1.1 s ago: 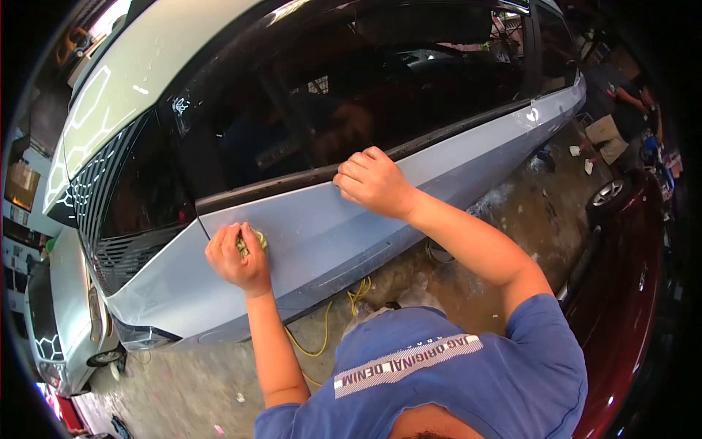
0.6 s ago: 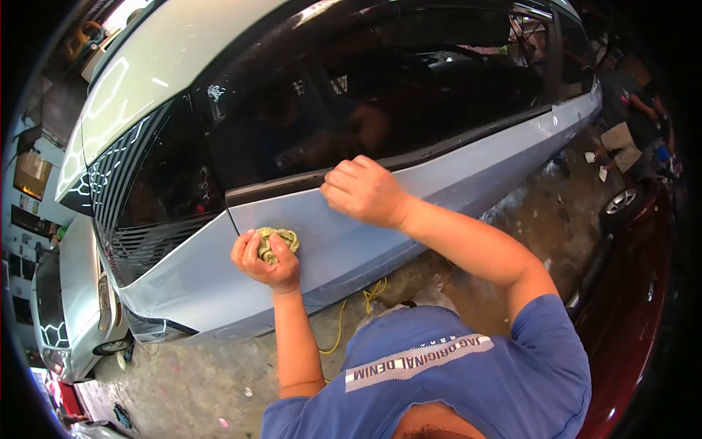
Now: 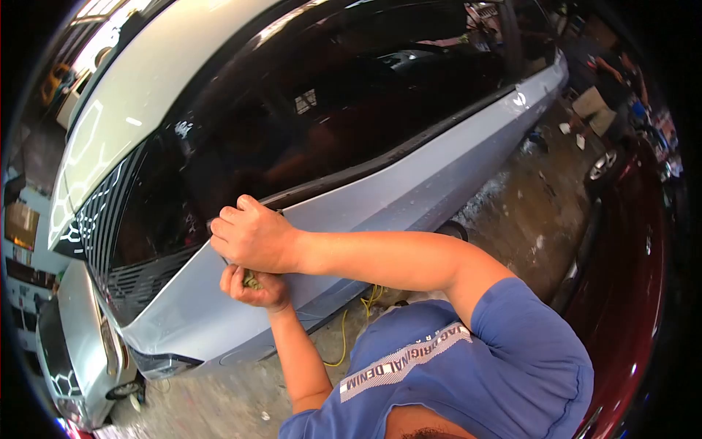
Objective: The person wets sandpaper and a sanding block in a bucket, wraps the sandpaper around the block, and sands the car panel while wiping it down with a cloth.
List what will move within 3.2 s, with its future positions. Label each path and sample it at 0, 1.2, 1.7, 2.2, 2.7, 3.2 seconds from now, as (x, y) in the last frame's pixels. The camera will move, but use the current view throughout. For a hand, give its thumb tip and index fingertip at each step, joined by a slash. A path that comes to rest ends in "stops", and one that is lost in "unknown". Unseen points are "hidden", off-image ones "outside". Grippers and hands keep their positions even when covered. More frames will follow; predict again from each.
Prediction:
crumpled yellow-green cloth: (251, 281) (290, 252) (319, 233) stops
left hand: (256, 265)/(240, 269) (272, 246)/(270, 242) (302, 227)/(300, 223) (298, 229)/(290, 226) stops
right hand: (232, 246)/(236, 241) (424, 164)/(422, 162) (492, 117)/(490, 115) (515, 98)/(515, 99) (511, 94)/(512, 97) (511, 94)/(511, 95)

